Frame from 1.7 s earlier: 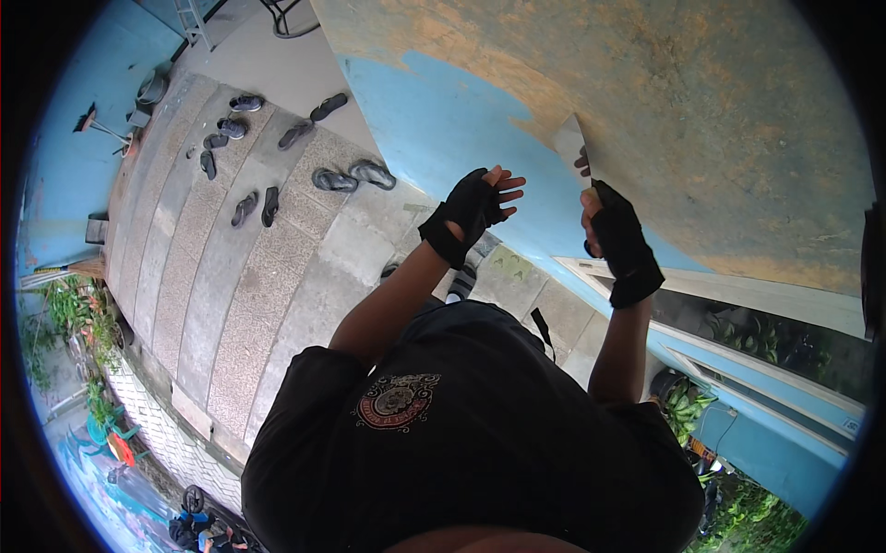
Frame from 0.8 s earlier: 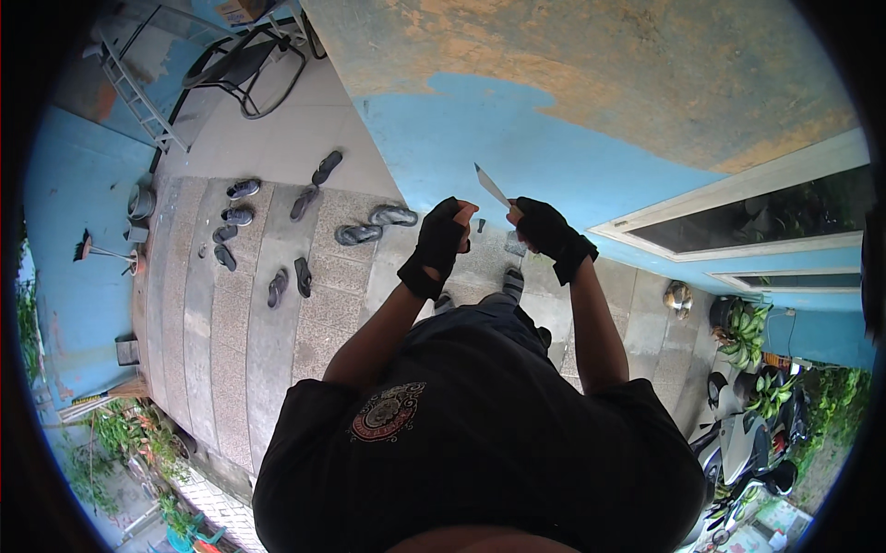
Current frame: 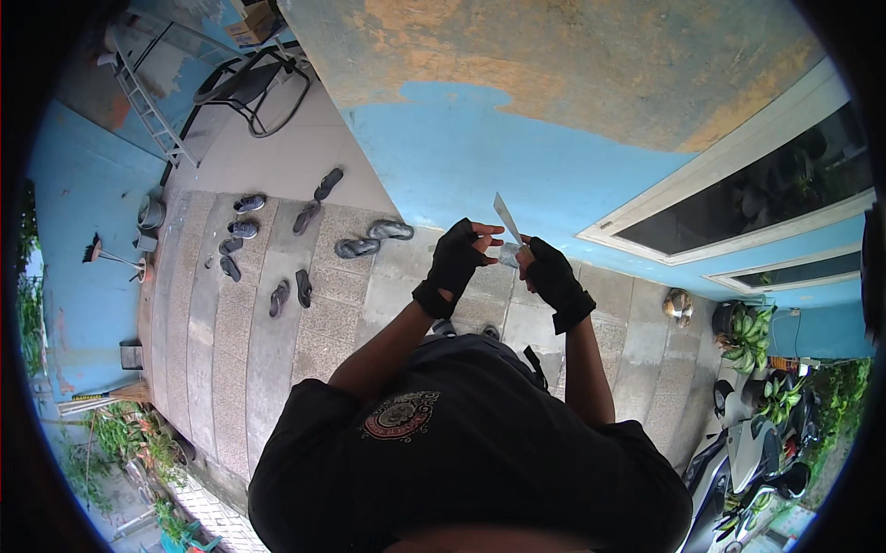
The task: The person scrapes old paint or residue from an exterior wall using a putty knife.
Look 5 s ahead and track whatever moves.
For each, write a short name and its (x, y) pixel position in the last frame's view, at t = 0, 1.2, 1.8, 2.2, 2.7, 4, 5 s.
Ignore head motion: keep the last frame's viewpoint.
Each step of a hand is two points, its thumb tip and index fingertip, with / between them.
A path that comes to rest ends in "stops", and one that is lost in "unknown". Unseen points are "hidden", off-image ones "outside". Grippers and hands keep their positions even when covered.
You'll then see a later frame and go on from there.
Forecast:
putty knife with yellow handle: (515, 232) (546, 154) (550, 132) (550, 127) (552, 127) (546, 128) (554, 130)
left hand: (487, 237)/(494, 231) (561, 169)/(536, 133) (522, 127)/(544, 127) (514, 112)/(559, 122) stops
right hand: (518, 256)/(516, 240) (546, 184)/(546, 161) (558, 162)/(542, 139) (560, 158)/(548, 147) stops

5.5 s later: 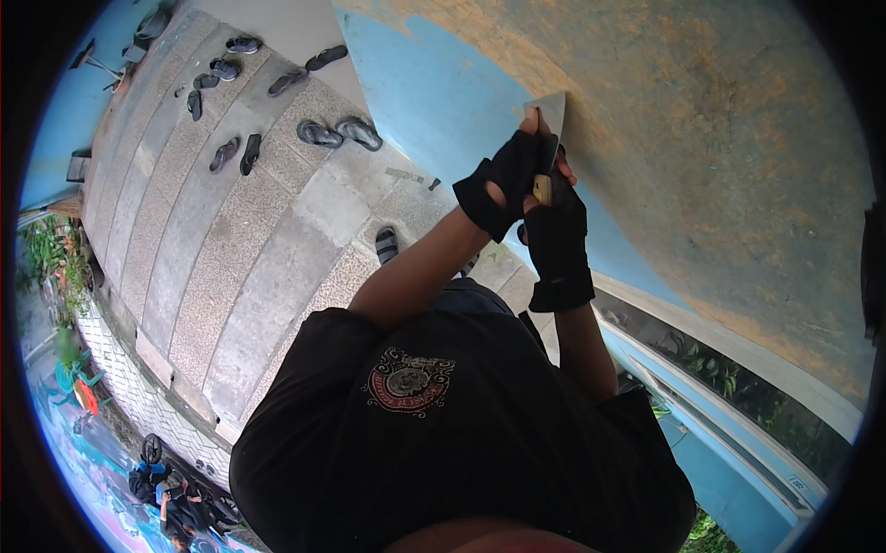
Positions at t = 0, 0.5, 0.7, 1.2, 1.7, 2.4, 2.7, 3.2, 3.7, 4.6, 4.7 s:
putty knife with yellow handle: (547, 155) (530, 149) (521, 161) (507, 163) (503, 178) (564, 191) (554, 182) (570, 154) (566, 160) (556, 154) (552, 144)
left hand: (526, 109)/(558, 157) (496, 106)/(532, 128) (486, 142)/(514, 144) (427, 212)/(433, 181) (360, 221)/(381, 187) (532, 254)/(530, 190) (560, 233)/(546, 163) (569, 189)/(569, 131) (569, 196)/(568, 145) (558, 183)/(559, 139) (555, 180)/(558, 137)
right hand: (530, 205)/(532, 188) (510, 193)/(511, 168) (516, 207)/(510, 180) (506, 196)/(494, 188) (493, 207)/(491, 202) (550, 216)/(552, 190) (551, 201)/(550, 157) (572, 186)/(549, 163) (567, 193)/(539, 204) (553, 186)/(530, 175) (553, 181)/(530, 170)

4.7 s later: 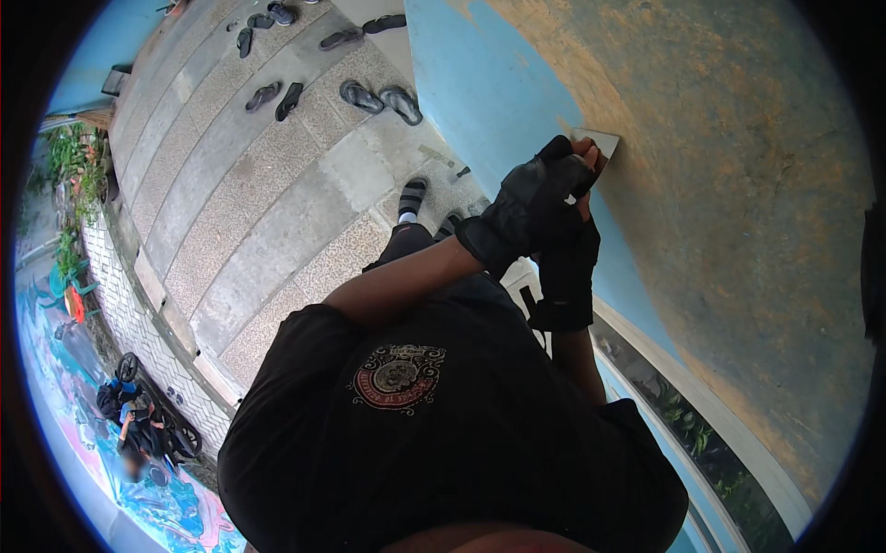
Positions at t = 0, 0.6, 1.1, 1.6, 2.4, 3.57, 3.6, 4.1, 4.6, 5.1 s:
putty knife with yellow handle: (590, 163) (577, 157) (570, 150) (568, 159) (558, 149) (527, 163) (519, 162) (410, 175) (417, 229) (518, 314)
left hand: (584, 200)/(597, 157) (576, 195)/(588, 147) (570, 184)/(579, 136) (569, 190)/(577, 146) (560, 184)/(566, 135) (495, 238)/(510, 198) (489, 244)/(502, 205) (419, 239)/(426, 215) (411, 270)/(419, 251) (475, 323)/(497, 300)
right hand: (581, 201)/(561, 183) (574, 196)/(545, 200) (566, 185)/(550, 168) (559, 190)/(539, 182) (545, 181)/(537, 168) (508, 187)/(504, 194) (504, 188)/(499, 197) (411, 220)/(406, 146) (402, 278)/(392, 209) (492, 329)/(514, 274)

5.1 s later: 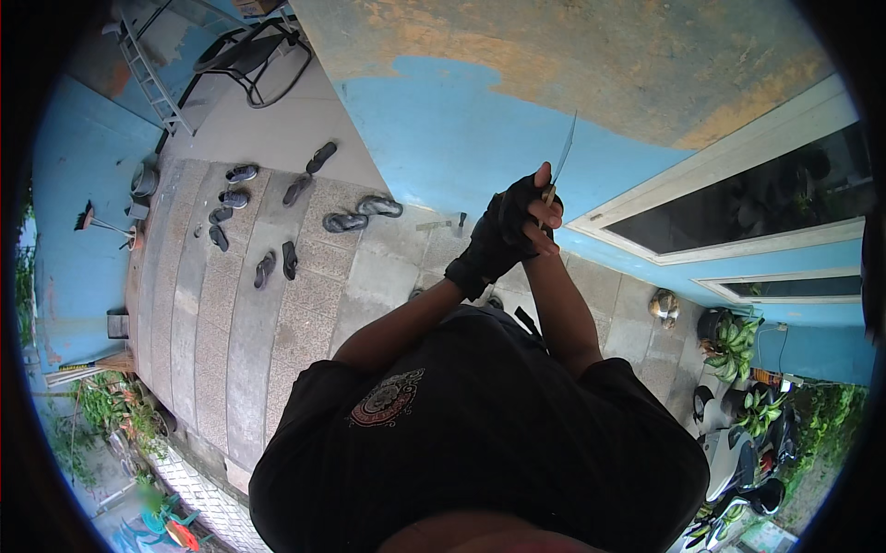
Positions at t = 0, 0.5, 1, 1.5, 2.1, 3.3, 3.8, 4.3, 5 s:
putty knife with yellow handle: (556, 173) (568, 177) (564, 202) (562, 190) (532, 169) (507, 142) (543, 156) (555, 151) (553, 135)
left hand: (546, 229)/(545, 202) (598, 229)/(600, 212) (587, 215)/(606, 221) (559, 214)/(522, 184) (519, 188)/(531, 177) (481, 148)/(502, 144) (540, 170)/(536, 161) (560, 170)/(555, 164) (536, 121)/(549, 137)
right hand: (554, 202)/(532, 148) (569, 172)/(555, 162) (560, 196)/(550, 193) (523, 190)/(534, 193) (485, 173)/(494, 172) (505, 143)/(493, 130) (559, 156)/(529, 155) (629, 189)/(585, 165) (558, 174)/(554, 167)

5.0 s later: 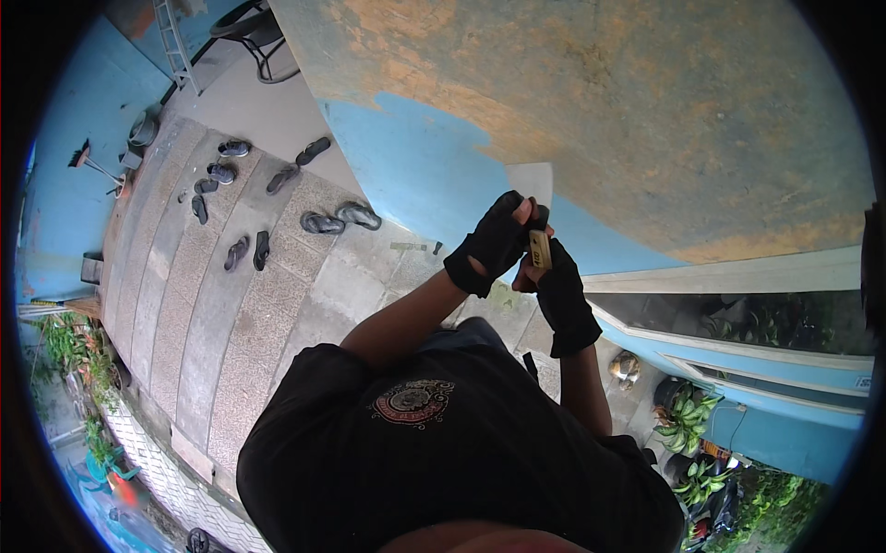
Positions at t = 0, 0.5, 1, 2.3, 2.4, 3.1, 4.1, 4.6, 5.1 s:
putty knife with yellow handle: (536, 214) (519, 181) (532, 187) (529, 184) (527, 183) (522, 182) (522, 182) (510, 174) (529, 183)
left hand: (519, 197)/(530, 216) (501, 150)/(519, 174) (501, 148)/(529, 174) (507, 149)/(530, 175) (507, 149)/(529, 175) (500, 143)/(522, 169) (495, 144)/(516, 165) (486, 139)/(510, 160) (532, 206)/(512, 174)
right hand: (529, 260)/(528, 248) (517, 224)/(518, 218) (539, 228)/(535, 210) (518, 220)/(519, 207) (518, 221)/(518, 207) (513, 217)/(512, 209) (512, 215)/(509, 207) (505, 209)/(504, 201) (530, 211)/(523, 185)

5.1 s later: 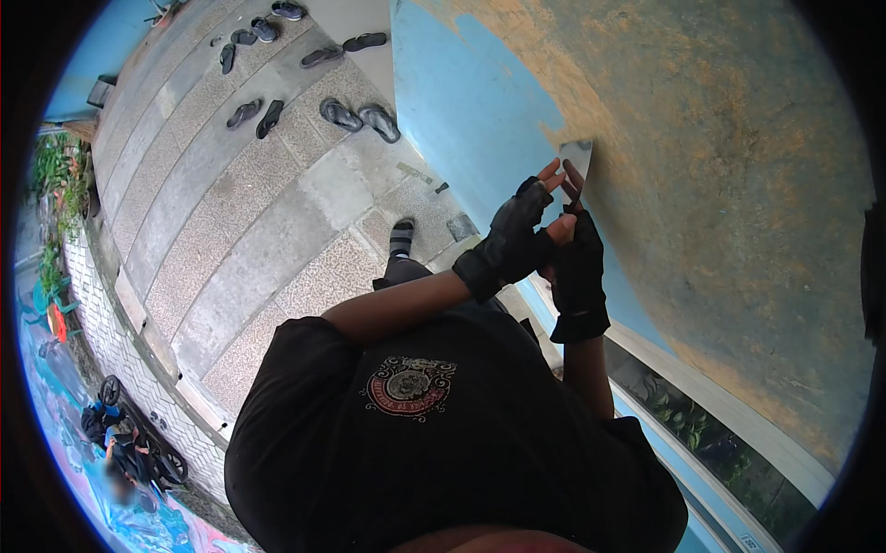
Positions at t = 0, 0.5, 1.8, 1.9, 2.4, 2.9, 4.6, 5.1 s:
putty knife with yellow handle: (573, 194) (565, 173) (532, 227) (529, 239) (508, 303) (489, 298) (428, 182) (428, 178)
left hand: (564, 219)/(560, 176) (574, 221)/(567, 160) (508, 232)/(527, 214) (501, 245)/(521, 231) (466, 376)/(487, 374) (403, 312)/(419, 305) (348, 232)/(341, 204) (361, 227)/(355, 200)
right hand: (558, 222)/(564, 190) (547, 201)/(544, 183) (506, 244)/(528, 222) (500, 258)/(522, 234) (485, 321)/(507, 296) (463, 312)/(490, 292) (430, 184)/(430, 180) (435, 186)/(434, 178)

